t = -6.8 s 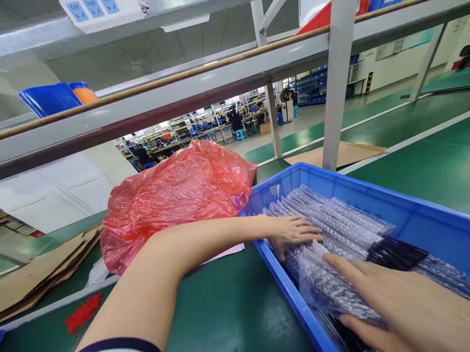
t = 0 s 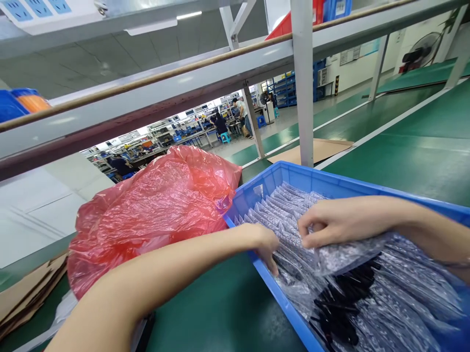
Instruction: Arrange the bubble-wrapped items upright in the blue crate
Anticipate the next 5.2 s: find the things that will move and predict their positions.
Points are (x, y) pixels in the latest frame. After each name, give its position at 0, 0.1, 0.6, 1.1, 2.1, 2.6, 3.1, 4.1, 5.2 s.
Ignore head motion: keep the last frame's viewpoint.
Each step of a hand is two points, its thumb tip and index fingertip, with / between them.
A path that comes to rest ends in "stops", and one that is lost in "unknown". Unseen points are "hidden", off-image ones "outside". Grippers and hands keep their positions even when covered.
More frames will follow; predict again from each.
bubble-wrapped antenna with black cable: (351, 254) (358, 230) (334, 209) (331, 205) (335, 205) (337, 199) (334, 200) stops
right hand: (303, 245)/(316, 252) (303, 211)/(319, 223) (304, 183)/(312, 191) (304, 180)/(309, 187) (305, 177)/(307, 185) (310, 171)/(310, 180) (307, 174)/(311, 183) stops

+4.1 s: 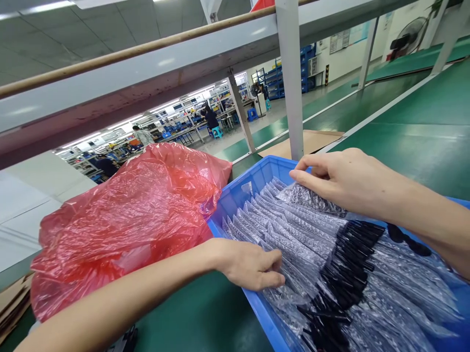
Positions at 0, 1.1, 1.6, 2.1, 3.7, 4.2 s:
bubble-wrapped antenna with black cable: (323, 202) (324, 202) (323, 202) (319, 200) (328, 192) (328, 185)
left hand: (286, 282)/(278, 274) (287, 251)/(301, 236) (289, 249)/(294, 245) (303, 236)/(305, 232) unknown
right hand: (294, 174)/(296, 180) (294, 173)/(298, 182) (293, 172)/(297, 182) (293, 171)/(297, 181) (301, 165)/(303, 174) (306, 157)/(305, 165)

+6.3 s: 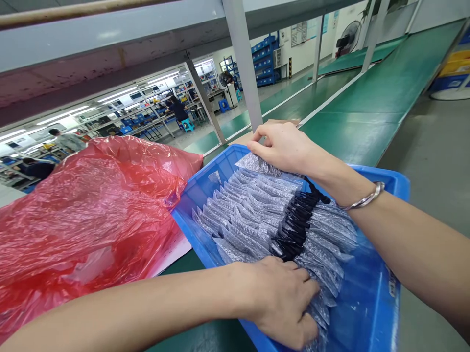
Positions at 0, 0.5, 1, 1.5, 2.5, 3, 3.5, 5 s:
bubble-wrapped antenna with black cable: (267, 166) (265, 167) (268, 161) (269, 157) (271, 154) (212, 214) (141, 287) (207, 212)
left hand: (319, 321)/(311, 299) (328, 302)/(314, 279) (328, 262)/(331, 242) (323, 259)/(324, 246) (355, 238)/(339, 217) unknown
right hand: (250, 143)/(253, 147) (249, 144)/(252, 148) (252, 137)/(254, 143) (254, 132)/(258, 140) (259, 128)/(262, 136) unknown

